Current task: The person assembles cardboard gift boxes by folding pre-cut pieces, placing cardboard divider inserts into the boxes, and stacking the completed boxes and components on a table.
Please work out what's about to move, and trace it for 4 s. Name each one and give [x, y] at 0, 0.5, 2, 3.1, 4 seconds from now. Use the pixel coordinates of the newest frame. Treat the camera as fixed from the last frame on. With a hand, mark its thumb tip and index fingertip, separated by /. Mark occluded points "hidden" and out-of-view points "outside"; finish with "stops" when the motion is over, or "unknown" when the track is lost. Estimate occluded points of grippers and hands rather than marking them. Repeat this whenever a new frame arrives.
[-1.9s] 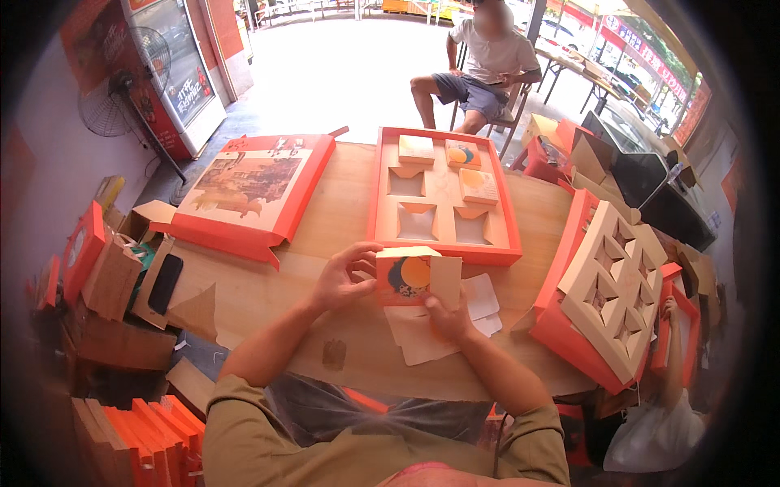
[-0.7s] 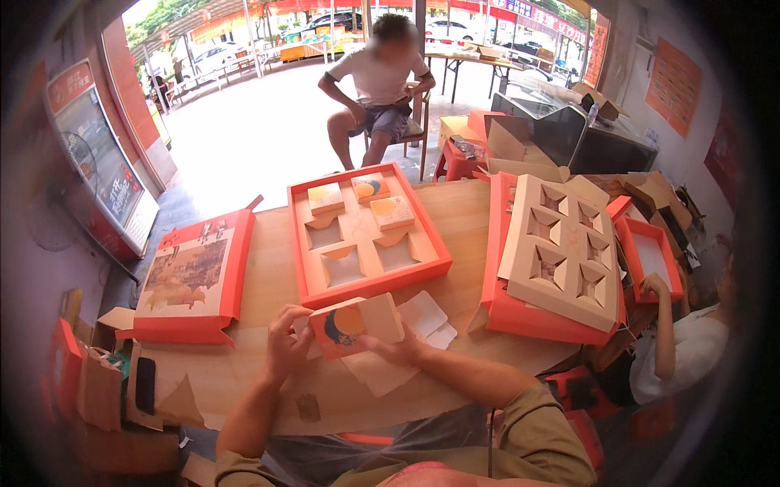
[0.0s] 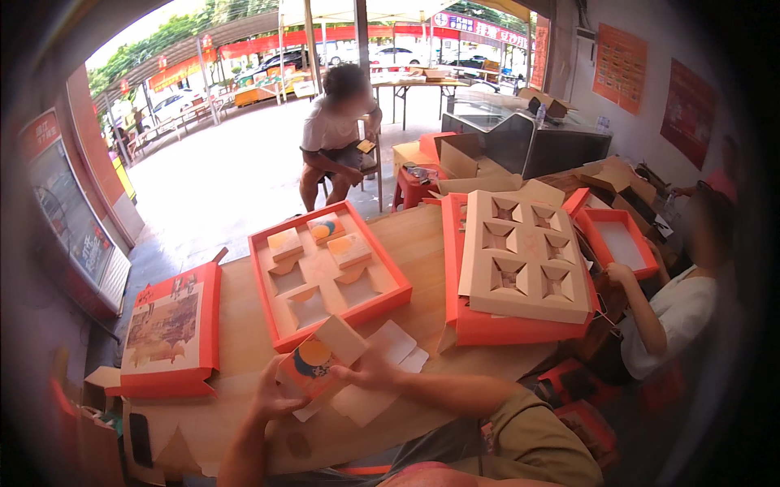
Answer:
small orange carton with blue and yellow moon print: [317, 363] [317, 357] [318, 364] [328, 376] [332, 366]
left hand: [313, 400]/[299, 358] [308, 397]/[304, 357] [307, 376]/[292, 357] [337, 396]/[330, 369] [336, 391]/[336, 374]
right hand: [332, 371]/[329, 353] [330, 367]/[324, 343] [344, 351]/[331, 337] [335, 371]/[323, 369] [328, 361]/[315, 358]

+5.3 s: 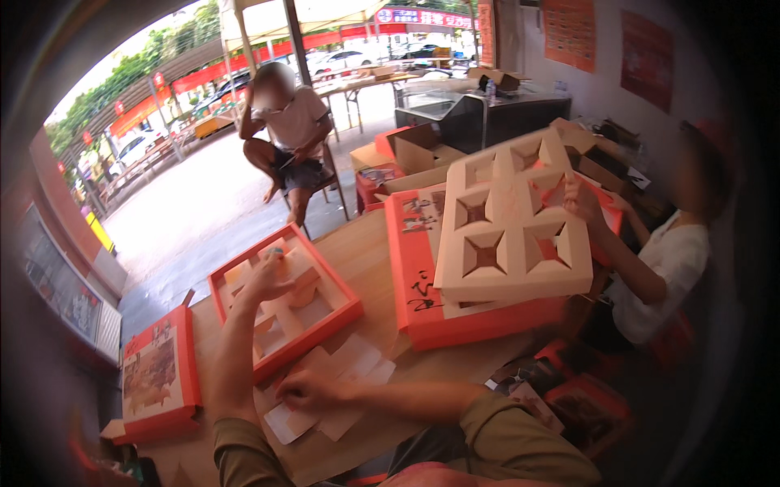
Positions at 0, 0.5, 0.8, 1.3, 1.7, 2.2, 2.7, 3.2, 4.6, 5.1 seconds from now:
small cream carton with yellow moon print: [296, 275] [276, 350] [274, 403] [269, 387] [271, 387] [255, 384] [273, 391] [281, 384] [277, 386] [290, 391]
left hand: [293, 282]/[283, 253] [265, 360]/[243, 309] [273, 406]/[251, 365] [258, 412]/[240, 385] [259, 408]/[249, 383] [256, 407]/[234, 381] [265, 407]/[255, 387] [277, 400]/[259, 381] [246, 382]/[246, 376] [267, 376]/[265, 371]
right hand: [286, 397]/[281, 397] [280, 384]/[268, 377] [280, 376]/[270, 382] [283, 401]/[267, 363] [284, 397]/[269, 358] [284, 403]/[269, 368] [288, 401]/[274, 376] [302, 387]/[293, 372] [302, 376]/[295, 361] [301, 381]/[294, 364]

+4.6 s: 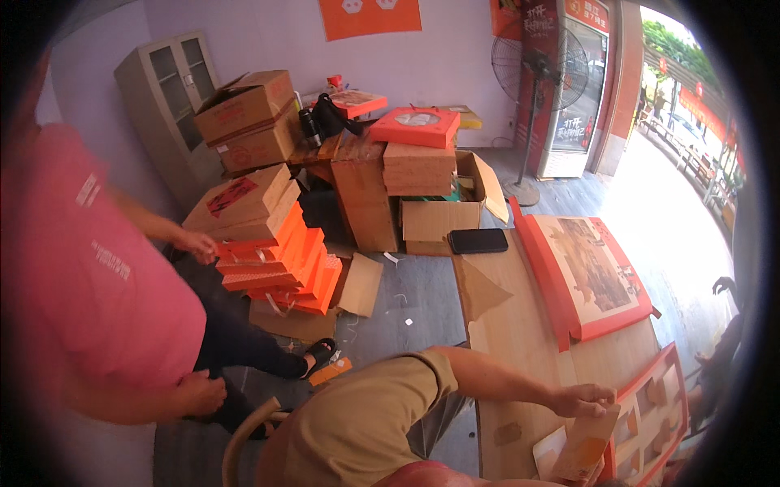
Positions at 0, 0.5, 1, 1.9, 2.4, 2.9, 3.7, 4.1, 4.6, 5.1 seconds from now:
small cream carton with yellow moon print: [585, 446] [572, 452] [570, 456] [576, 457] [569, 458] [595, 454] [593, 450] [597, 451] [599, 452] [586, 453]
left hand: [602, 419]/[603, 412] [594, 432]/[596, 426] [589, 442]/[593, 434] [598, 434]/[605, 423] [592, 435]/[610, 426] [574, 431]/[605, 413] [575, 423]/[605, 406] [590, 409]/[605, 392] [597, 408]/[603, 404] [582, 419]/[593, 416]
right hand: [579, 463]/[591, 453] [576, 463]/[589, 452] [582, 464]/[595, 452] [593, 468]/[609, 456] [571, 480]/[594, 462] [576, 468]/[573, 465] [575, 461]/[576, 457] [579, 463]/[577, 460] [576, 464]/[573, 459] [563, 465]/[572, 457]

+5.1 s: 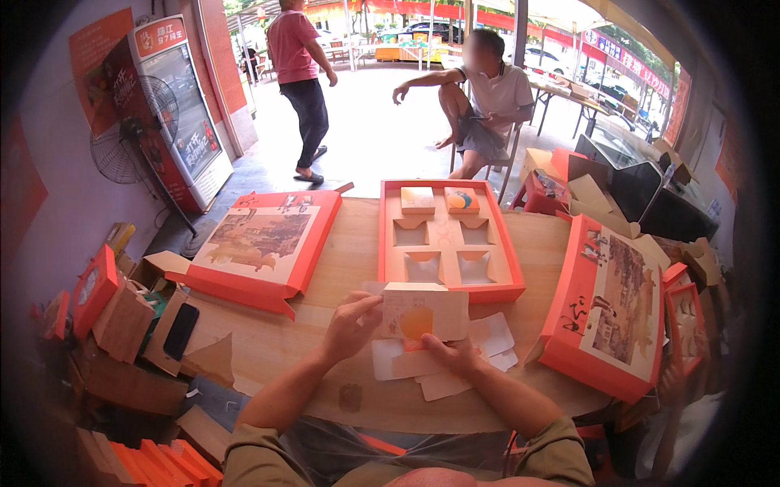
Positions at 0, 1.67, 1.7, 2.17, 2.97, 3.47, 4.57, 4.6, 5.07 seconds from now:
small cream carton with yellow moon print: [423, 315] [413, 340] [413, 340] [415, 325] [414, 332] [424, 367] [423, 377] stops
left hand: [378, 315]/[382, 302] [376, 318]/[379, 306] [376, 319]/[380, 308] [379, 321]/[376, 304] [388, 322]/[387, 293] [405, 345]/[417, 324] [405, 358]/[405, 340] [405, 358]/[405, 340] [397, 360]/[415, 333]
right hand: [423, 341]/[421, 329] [419, 351]/[414, 337] [418, 351]/[415, 335] [425, 333]/[431, 310] [422, 329]/[419, 319] [463, 301]/[433, 295] [399, 346]/[400, 341] [398, 344]/[399, 340] [390, 359]/[398, 358]

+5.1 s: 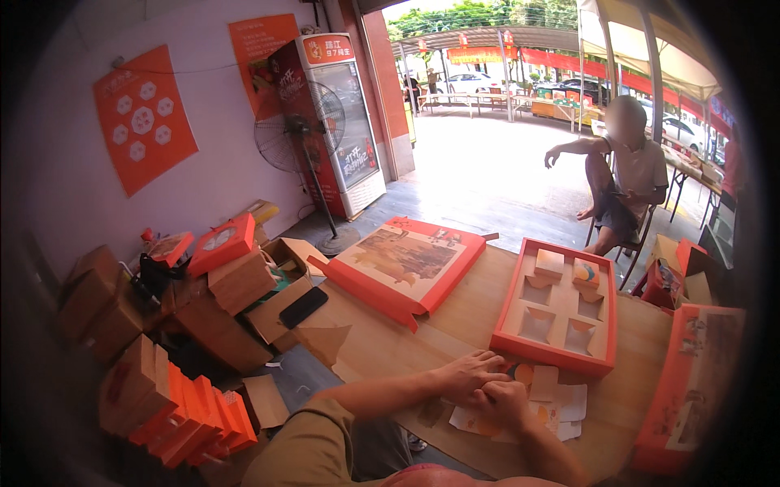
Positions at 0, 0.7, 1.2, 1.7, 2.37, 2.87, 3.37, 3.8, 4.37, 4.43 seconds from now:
left hand: [482, 398]/[508, 379] [484, 397]/[509, 363] [489, 403]/[505, 361] [488, 399]/[496, 375] [437, 414]/[435, 401] [83, 376]/[85, 379] [63, 407]/[71, 412] [176, 432]/[181, 440] [239, 466]/[234, 461] [265, 476]/[262, 467]
right hand: [478, 394]/[484, 395] [488, 416]/[495, 402] [532, 398]/[556, 379] [493, 375]/[490, 373] [478, 394]/[478, 389] [493, 384]/[493, 383] [484, 383]/[483, 382] [479, 389]/[480, 385] stops

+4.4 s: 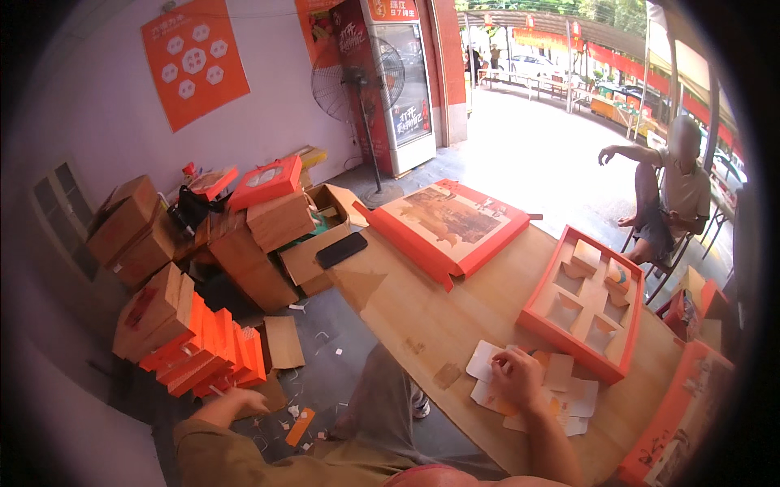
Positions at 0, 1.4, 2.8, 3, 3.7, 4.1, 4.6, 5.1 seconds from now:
small cream and yellow carton: [586, 256] [586, 256] [586, 256] [586, 256] [585, 252] [584, 248] [536, 280] [508, 339]
left hand: [269, 414]/[268, 405] [381, 402]/[359, 401] [514, 343]/[515, 343] [516, 342]/[516, 343] [593, 279]/[583, 239] [593, 258]/[578, 230] [517, 290]/[525, 258] [483, 342]/[503, 315]
right hand: [498, 365]/[499, 362] [489, 366]/[489, 363] [488, 368]/[493, 371] [487, 369]/[490, 372] [487, 365]/[488, 367] [482, 364]/[484, 365] [497, 339]/[494, 332] [517, 343]/[516, 325]

